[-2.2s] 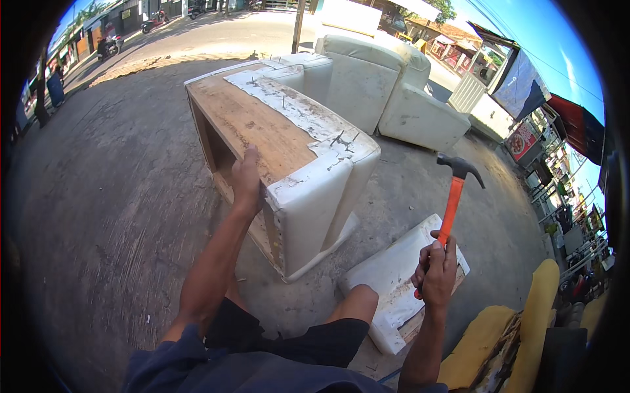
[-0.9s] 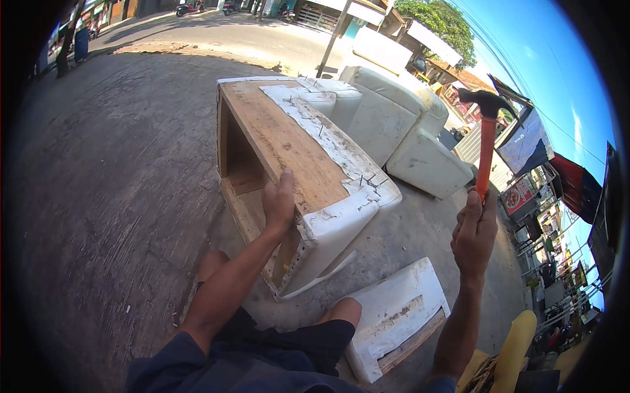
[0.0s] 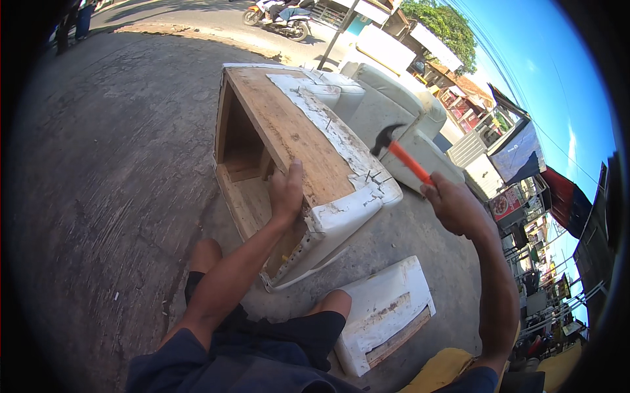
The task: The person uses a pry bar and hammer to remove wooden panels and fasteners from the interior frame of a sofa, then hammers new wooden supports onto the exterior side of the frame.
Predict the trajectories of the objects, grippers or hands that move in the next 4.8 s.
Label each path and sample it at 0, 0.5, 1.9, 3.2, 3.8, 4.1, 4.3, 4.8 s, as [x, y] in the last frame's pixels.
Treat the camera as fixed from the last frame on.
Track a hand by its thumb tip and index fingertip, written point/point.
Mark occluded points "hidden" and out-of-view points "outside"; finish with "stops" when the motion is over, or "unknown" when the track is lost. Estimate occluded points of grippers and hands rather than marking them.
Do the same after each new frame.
claw hammer with orange handle: [405, 157] [419, 154] [469, 164] [398, 192] [502, 196] [489, 176] [410, 197] [521, 222]
right hand: [426, 186]/[433, 185] [440, 188]/[448, 194] [448, 205]/[439, 217] [423, 217]/[426, 230] [463, 200]/[446, 216] [473, 211]/[458, 226] [427, 218]/[424, 238] [478, 243]/[461, 244]

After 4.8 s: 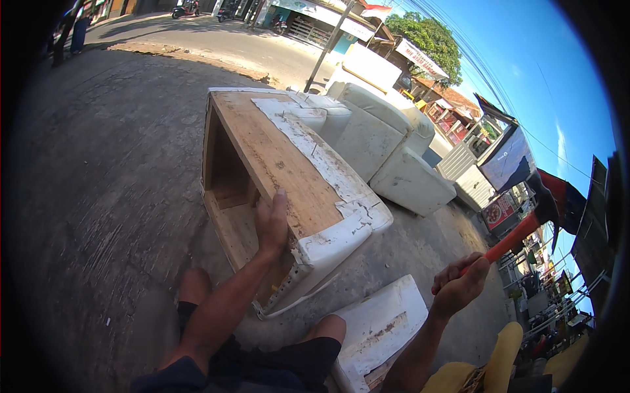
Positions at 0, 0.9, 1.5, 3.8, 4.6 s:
claw hammer with orange handle: [517, 236] [403, 207] [510, 209] [444, 204] [432, 216]
white sofa frame with exposed wood side: [288, 188] [287, 193] [283, 190] [289, 187] [293, 220]
left hand: [279, 190]/[285, 187] [277, 192]/[281, 187] [278, 189]/[284, 184] [348, 208]/[364, 194] [371, 281]/[391, 263]
right hand: [472, 262]/[454, 264] [427, 228]/[430, 242] [462, 216]/[444, 231] [426, 239]/[418, 240] [429, 246]/[431, 251]

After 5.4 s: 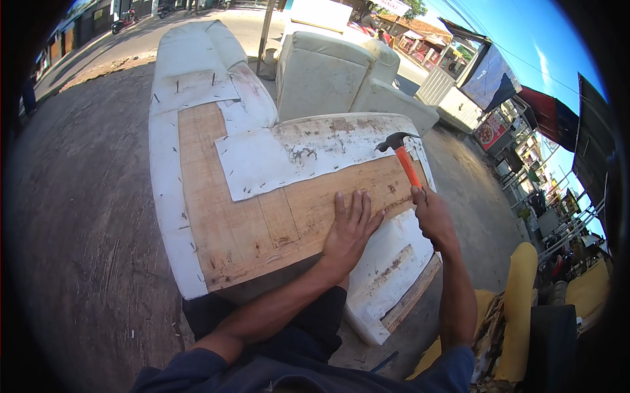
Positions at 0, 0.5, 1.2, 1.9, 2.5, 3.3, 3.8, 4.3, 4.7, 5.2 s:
claw hammer with orange handle: [406, 163] [516, 139] [428, 134] [321, 136] [377, 55] [418, 27] [306, 105] [316, 109] [316, 83] [472, 32]
white sofa frame with exposed wood side: [273, 185] [274, 177] [273, 170] [258, 170] [256, 163] [257, 161] [256, 162] [250, 163] [248, 161] [254, 159]
left hand: [362, 230]/[382, 207] [366, 231]/[385, 210] [349, 185]/[364, 166] [310, 185]/[283, 153] [297, 179]/[283, 163] [292, 174]/[283, 163] [291, 177]/[282, 169] [287, 178]/[278, 172] [285, 172]/[278, 167] [290, 172]/[283, 168]
right hand: [422, 186]/[426, 196] [470, 163]/[456, 165] [427, 164]/[424, 173] [347, 143]/[353, 153] [378, 100]/[370, 116] [398, 76]/[376, 101] [334, 123]/[345, 144] [336, 128]/[341, 143] [344, 107]/[350, 137] [418, 72]/[389, 100]

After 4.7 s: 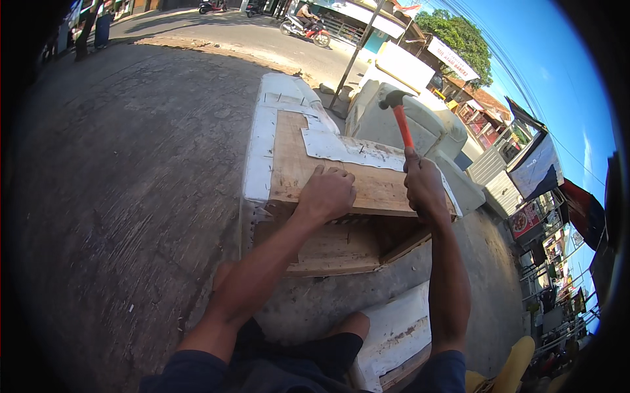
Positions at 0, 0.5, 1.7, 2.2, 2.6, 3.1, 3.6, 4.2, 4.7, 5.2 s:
claw hammer with orange handle: [402, 122] [517, 101] [401, 129] [423, 122] [388, 188] [387, 168] [396, 163] [464, 168] [392, 180] [438, 170]
left hand: [356, 187]/[349, 184] [360, 189]/[354, 185] [340, 180]/[329, 158] [333, 198]/[324, 178] [334, 199]/[325, 178] [333, 201]/[326, 180] [333, 200]/[324, 180] [335, 200]/[327, 179] [331, 201]/[323, 180] [329, 205]/[321, 185]
right hand: [418, 147]/[417, 173] [477, 128]/[454, 146] [419, 144]/[418, 155] [433, 137]/[429, 156] [416, 201]/[425, 201] [414, 182]/[421, 184] [417, 178]/[420, 190] [425, 167]/[425, 182] [408, 199]/[408, 213] [456, 178]/[457, 192]

